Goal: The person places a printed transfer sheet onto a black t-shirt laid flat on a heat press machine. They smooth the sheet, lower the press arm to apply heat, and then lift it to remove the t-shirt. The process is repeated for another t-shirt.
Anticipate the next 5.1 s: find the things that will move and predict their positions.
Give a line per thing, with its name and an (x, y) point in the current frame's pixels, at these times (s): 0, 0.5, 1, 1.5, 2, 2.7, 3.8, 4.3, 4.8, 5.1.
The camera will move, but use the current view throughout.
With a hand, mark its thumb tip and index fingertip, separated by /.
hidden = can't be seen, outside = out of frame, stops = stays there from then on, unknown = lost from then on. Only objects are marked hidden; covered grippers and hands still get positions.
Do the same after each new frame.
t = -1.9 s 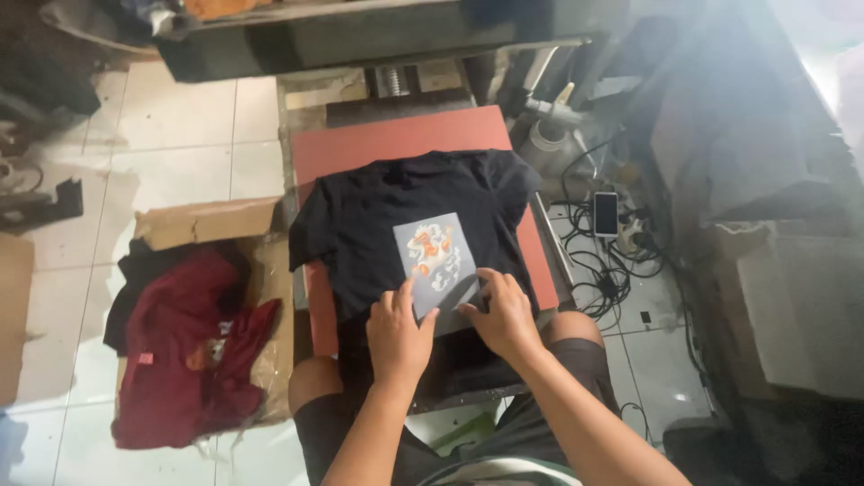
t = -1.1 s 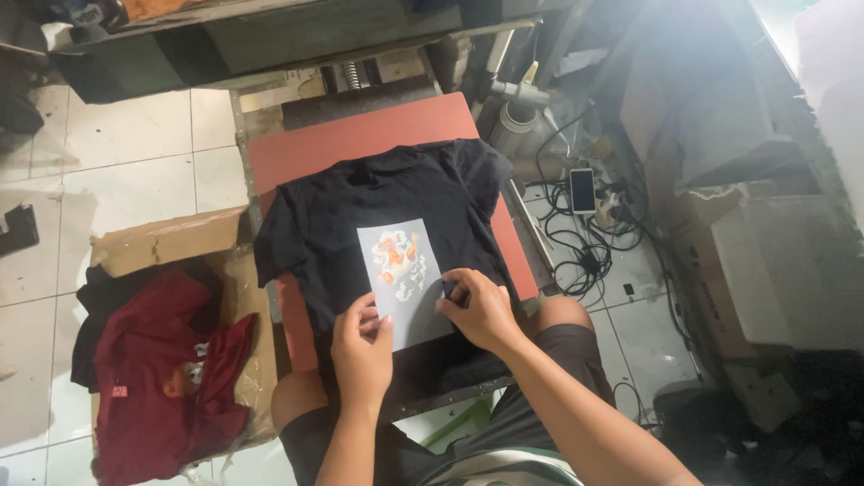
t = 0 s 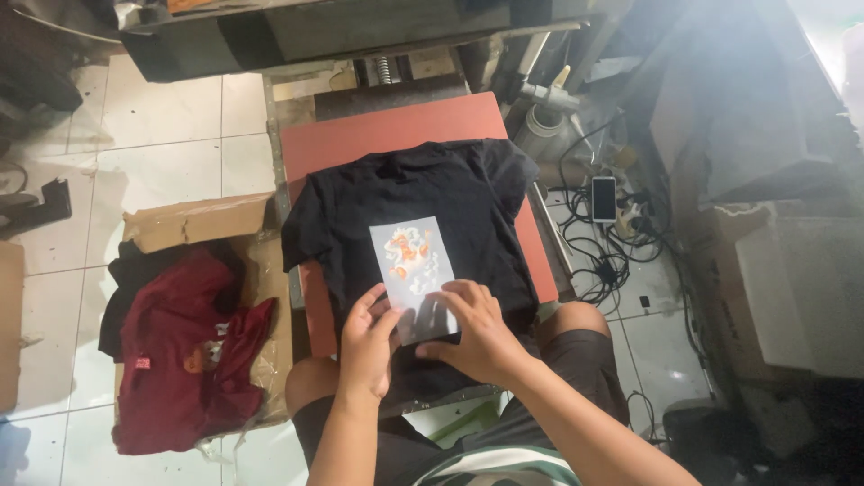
printed transfer sheet: (414, 278) (429, 249) (433, 241) (427, 261) (425, 260) (427, 262) (423, 263) stops
left hand: (404, 308)/(383, 283) (420, 291)/(397, 273) (395, 286)/(384, 271) (413, 311)/(403, 276) (409, 310)/(398, 272) (331, 240)/(298, 210) (408, 297)/(396, 267) (411, 301)/(398, 268) (415, 308)/(398, 265) (419, 311)/(400, 268)
right hand: (419, 354)/(428, 298) (465, 264)/(475, 259) (449, 292)/(442, 286) (449, 313)/(448, 278) (456, 311)/(446, 277) (489, 264)/(494, 243) (461, 291)/(460, 255) stops

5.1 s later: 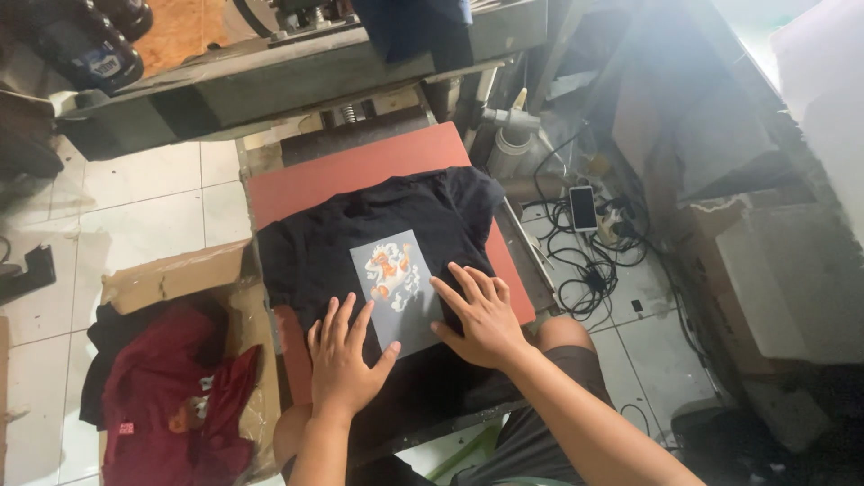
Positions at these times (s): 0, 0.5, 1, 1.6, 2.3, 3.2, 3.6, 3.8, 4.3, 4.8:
printed transfer sheet: (398, 292) (399, 292) (403, 291) (406, 291) (406, 291) (406, 291) (406, 291) (406, 291) (406, 291) (392, 242)
black t-shirt: (391, 294) (391, 294) (391, 294) (396, 299) (397, 306) (398, 276) (389, 252) (384, 246) (386, 255) (385, 260)
left hand: (395, 345)/(372, 303) (394, 354)/(372, 315) (398, 354)/(375, 319) (319, 362)/(312, 361) (314, 350)/(300, 338) (284, 202)/(282, 200) (315, 209)/(279, 164) (330, 290)/(318, 277) (318, 357)/(299, 336) (392, 316)/(377, 293)
right hand: (434, 326)/(433, 282) (439, 333)/(436, 290) (441, 340)/(438, 296) (499, 299)/(510, 307) (505, 293)/(509, 289) (440, 166)/(441, 155) (435, 176)/(430, 122) (458, 249)/(470, 236) (497, 296)/(504, 269) (417, 316)/(417, 290)

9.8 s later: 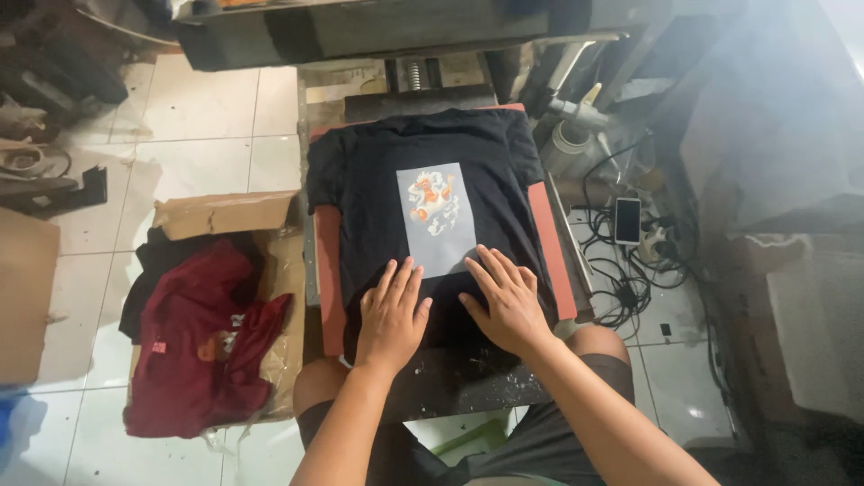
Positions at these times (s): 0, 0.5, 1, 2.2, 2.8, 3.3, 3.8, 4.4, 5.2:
printed transfer sheet: (436, 220) (437, 220) (436, 223) (436, 223) (436, 223) (436, 223) (436, 222) (437, 223) (417, 149)
left hand: (430, 301)/(422, 269) (430, 301)/(422, 270) (355, 333)/(342, 332) (334, 336)/(313, 331) (339, 329)/(335, 334) (396, 301)/(394, 281) (442, 309)/(429, 281) (439, 312)/(426, 286) (346, 362)/(317, 326)
right hand: (462, 300)/(468, 263) (462, 301)/(467, 265) (545, 300)/(553, 305) (553, 299)/(564, 295) (554, 298)/(556, 308) (485, 295)/(487, 265) (438, 267)/(441, 231) (439, 266)/(444, 227) (541, 331)/(564, 291)

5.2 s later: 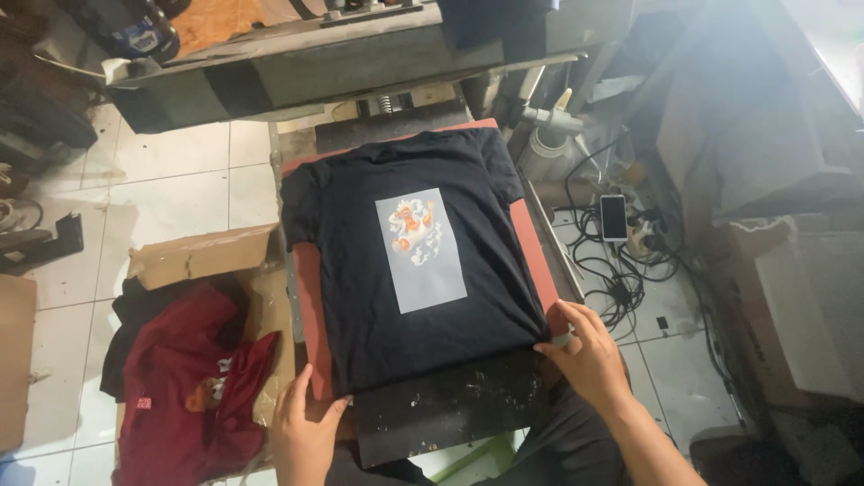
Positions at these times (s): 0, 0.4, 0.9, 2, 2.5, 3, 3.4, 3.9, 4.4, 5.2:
red heat press pad: (417, 251) (418, 249) (414, 228) (398, 179) (398, 179) (398, 179) (398, 179) (398, 179) (398, 179) hidden
heat press arm with heating plate: (365, 57) (365, 57) (365, 57) (365, 57) (365, 57) (365, 57) (365, 57) outside outside (385, 97)
dark blue cloth: (494, 26) (494, 26) (494, 26) (494, 26) (494, 26) (494, 26) (494, 26) outside outside (466, 184)
left hand: (343, 401)/(309, 368) (338, 395)/(308, 365) (333, 367)/(304, 335) (395, 297)/(377, 265) (401, 267)/(381, 242) (350, 8)/outside unknown
right hand: (540, 348)/(559, 305) (541, 339)/(558, 300) (533, 315)/(551, 275) (458, 282)/(464, 247) (443, 254)/(450, 255) outside unknown

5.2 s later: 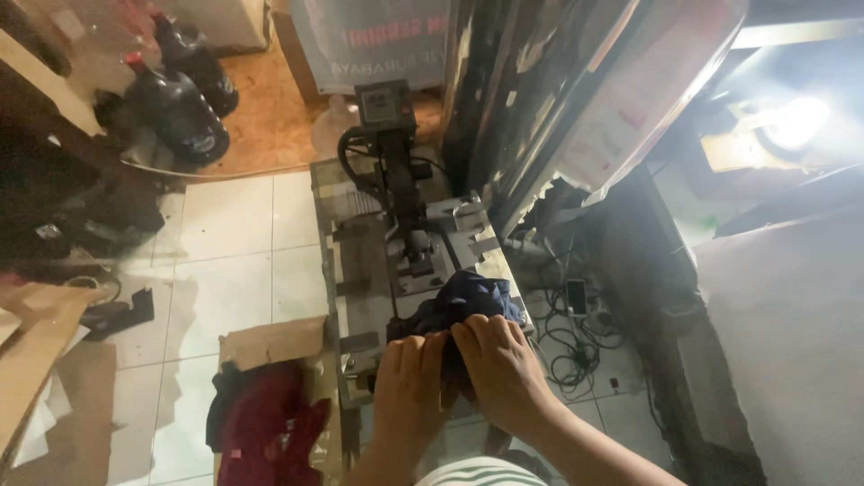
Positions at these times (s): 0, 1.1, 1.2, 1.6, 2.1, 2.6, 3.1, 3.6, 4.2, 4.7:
heat press arm with heating plate: (419, 263) (420, 272) (422, 274) (421, 272) (417, 272) (418, 271) (419, 272) (415, 259) (416, 279) (402, 254)
dark blue cloth: (466, 305) (466, 338) (467, 337) (468, 336) (466, 337) (468, 335) (469, 335) (464, 298) (444, 169) (443, 139)
left hand: (449, 380)/(441, 335) (434, 369)/(439, 376) (438, 366)/(440, 377) (443, 367)/(441, 377) (438, 377)/(442, 377) (436, 378)/(442, 377) (436, 379)/(443, 379) (448, 364)/(440, 319) (421, 208)/(420, 134) (423, 156)/(411, 66)
right hand: (464, 377)/(455, 329) (453, 381)/(450, 368) (454, 380)/(449, 368) (457, 380)/(452, 371) (452, 382)/(449, 370) (453, 382)/(450, 365) (455, 383)/(451, 372) (458, 376)/(455, 315) (437, 218)/(435, 120) (429, 166)/(427, 60)

